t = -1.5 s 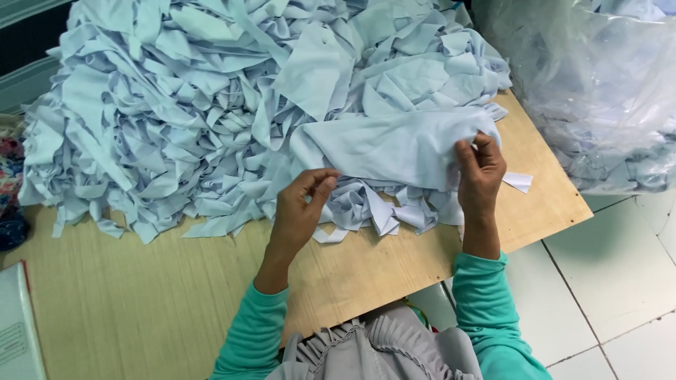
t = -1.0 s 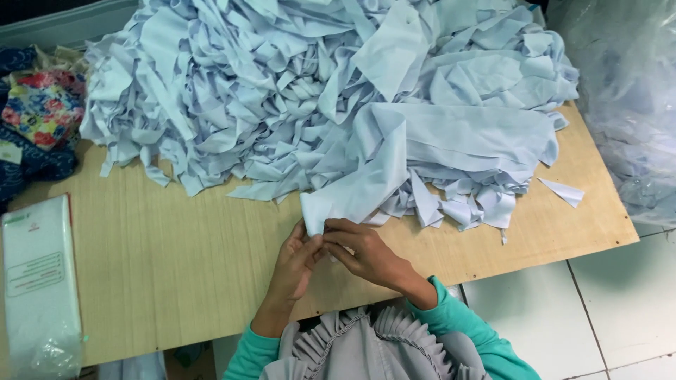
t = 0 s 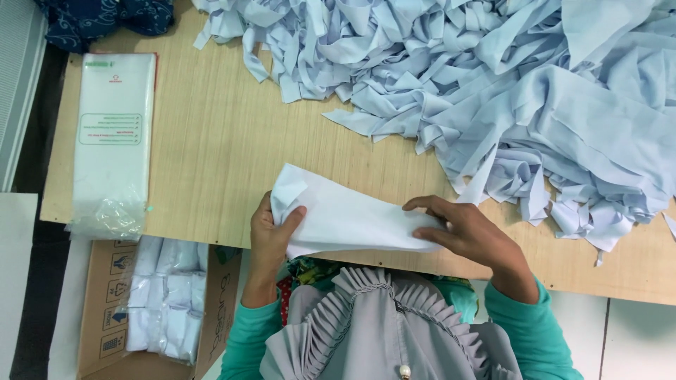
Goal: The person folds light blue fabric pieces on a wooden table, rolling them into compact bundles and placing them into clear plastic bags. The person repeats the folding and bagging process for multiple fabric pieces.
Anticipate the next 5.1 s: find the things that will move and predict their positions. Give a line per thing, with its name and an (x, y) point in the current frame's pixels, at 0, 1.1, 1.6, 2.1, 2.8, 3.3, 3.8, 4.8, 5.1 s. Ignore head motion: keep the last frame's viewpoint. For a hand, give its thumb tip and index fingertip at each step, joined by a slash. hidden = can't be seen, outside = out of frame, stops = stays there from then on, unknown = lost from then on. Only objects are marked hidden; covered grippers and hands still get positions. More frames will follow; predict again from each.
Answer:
wide tapered light blue fabric piece: (349, 217) (372, 214) (378, 214) (346, 210) (347, 207) (346, 206) (357, 198) (358, 211) (356, 211)
left hand: (302, 209)/(290, 193) (280, 200)/(256, 169) (323, 207)/(321, 188) (386, 227)/(388, 205) (384, 238)/(379, 207) (357, 234)/(366, 215) (373, 225)/(366, 221) (316, 214)/(305, 216) (331, 208)/(316, 206)
right hand: (417, 233)/(409, 207) (497, 238)/(491, 205) (496, 234)/(494, 203) (425, 235)/(414, 197) (405, 249)/(407, 187) (436, 228)/(430, 186) (428, 233)/(429, 221) (436, 235)/(436, 219) (466, 228)/(469, 210)

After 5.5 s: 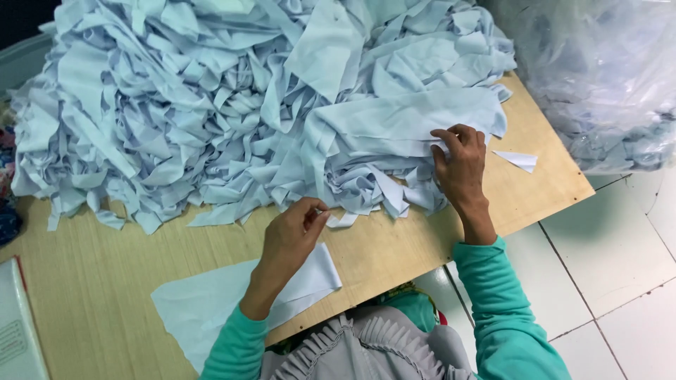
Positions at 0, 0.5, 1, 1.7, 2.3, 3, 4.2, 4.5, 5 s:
narrow light blue fabric strip: (396, 121) (414, 122) (414, 117) (413, 117) (381, 177) (343, 260) (303, 314) (286, 321) (287, 299)
left hand: (329, 214)/(324, 211) (385, 155)/(389, 141) (367, 127)/(367, 123) (377, 138)/(371, 128) (401, 216)/(402, 199) (354, 329)/(371, 290) (209, 365)/(211, 358) (190, 364)/(185, 357) (190, 337)/(176, 323)
right hand: (437, 144)/(436, 133) (440, 137)/(452, 112) (459, 119)/(456, 113) (457, 122)/(452, 117) (396, 243)/(393, 238) (336, 225)/(333, 222) (412, 258)/(414, 228) (392, 278)/(395, 252) (392, 258)/(395, 236)

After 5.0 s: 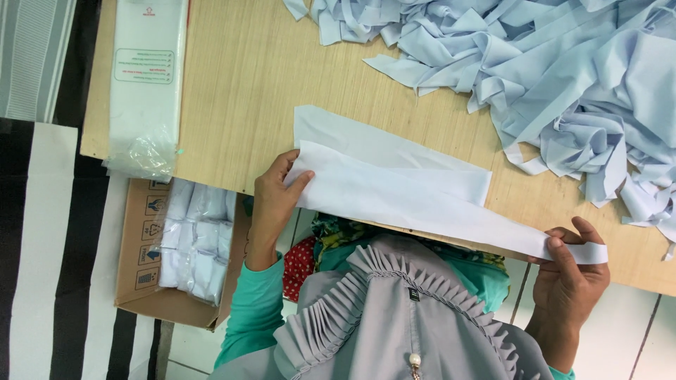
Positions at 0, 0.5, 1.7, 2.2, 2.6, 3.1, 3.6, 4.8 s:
narrow light blue fabric strip: (417, 203) (418, 195) (414, 192) (410, 193) (418, 189) (397, 186) (364, 179) (392, 190)
left hand: (310, 173)/(301, 153) (309, 164)/(301, 147) (296, 182)/(291, 164) (312, 184)/(310, 165) (407, 207)/(415, 195) (452, 230)/(470, 210) (420, 187)/(427, 171) (368, 195)/(376, 178)
right hand: (553, 240)/(573, 222) (556, 224)/(575, 207) (559, 211)/(579, 193) (559, 213)/(576, 194) (568, 226)/(588, 204) (553, 226)/(580, 202) (433, 218)/(422, 187) (480, 210)/(478, 199)

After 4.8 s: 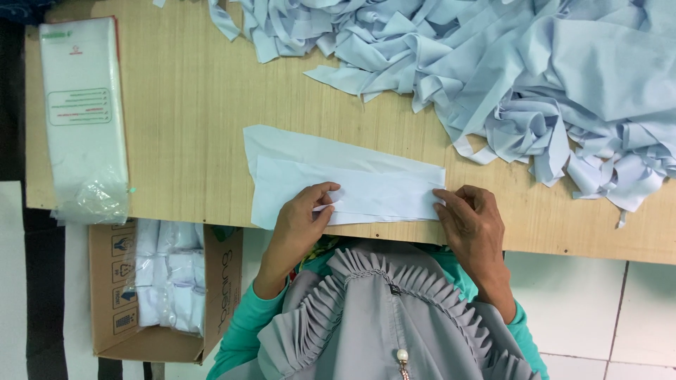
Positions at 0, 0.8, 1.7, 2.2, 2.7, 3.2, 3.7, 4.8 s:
wide tapered light blue fabric piece: (336, 160) (335, 165) (330, 173) (330, 177) (335, 176) (320, 187) (314, 190) (325, 143)
narrow light blue fabric strip: (354, 197) (332, 194) (331, 201) (332, 203) (337, 201) (322, 205) (318, 208) (326, 168)
left hand: (331, 206)/(337, 188) (252, 134)/(251, 130) (243, 172)/(253, 162) (243, 175)/(255, 171) (247, 178)/(258, 173) (239, 176)/(245, 164) (225, 191)/(228, 179) (254, 109)/(248, 98)
right hand: (442, 205)/(438, 194) (433, 176)/(441, 160) (424, 178)/(429, 162) (424, 180)/(430, 162) (425, 166)/(427, 150) (283, 152)/(280, 146) (269, 174)/(269, 162) (269, 107)/(279, 93)

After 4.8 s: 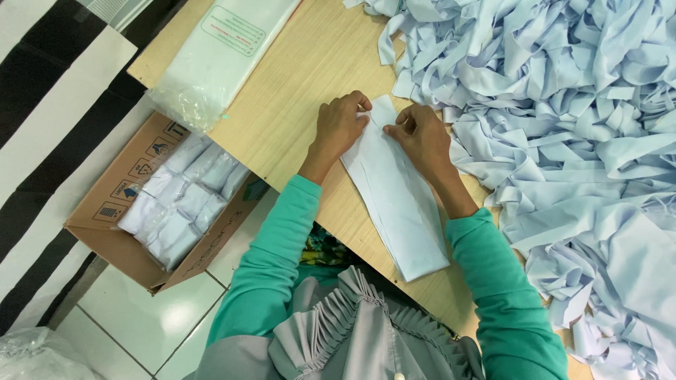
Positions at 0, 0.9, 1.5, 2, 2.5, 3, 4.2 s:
left hand: (364, 120)/(368, 110) (364, 119)/(373, 105) (370, 131)/(391, 123) (385, 142)/(394, 134) (400, 141)/(389, 141) (399, 149)/(400, 142) (410, 169)/(405, 149)
right hand: (386, 128)/(400, 124) (399, 146)/(403, 144) (398, 147)/(397, 146) (430, 184)/(423, 176) (428, 191)/(433, 189) (443, 220)/(433, 214) (439, 274)/(428, 244)

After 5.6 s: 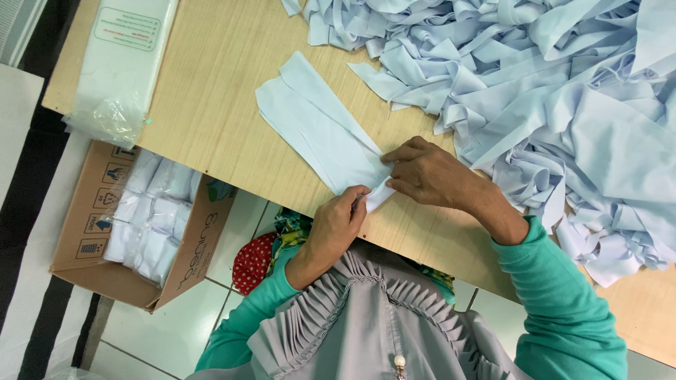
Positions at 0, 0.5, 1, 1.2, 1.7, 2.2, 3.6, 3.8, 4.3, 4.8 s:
left hand: (363, 199)/(367, 191) (363, 196)/(365, 189) (363, 197)/(362, 191) (358, 193)/(356, 188) (373, 215)/(362, 200) (351, 196)/(350, 187) (350, 192)/(350, 182) stops
right hand: (386, 184)/(395, 184) (384, 179)/(394, 181) (380, 180)/(390, 180) (384, 180)/(385, 175) (388, 195)/(382, 178) (382, 176)/(383, 171) (380, 176)/(377, 167) stops

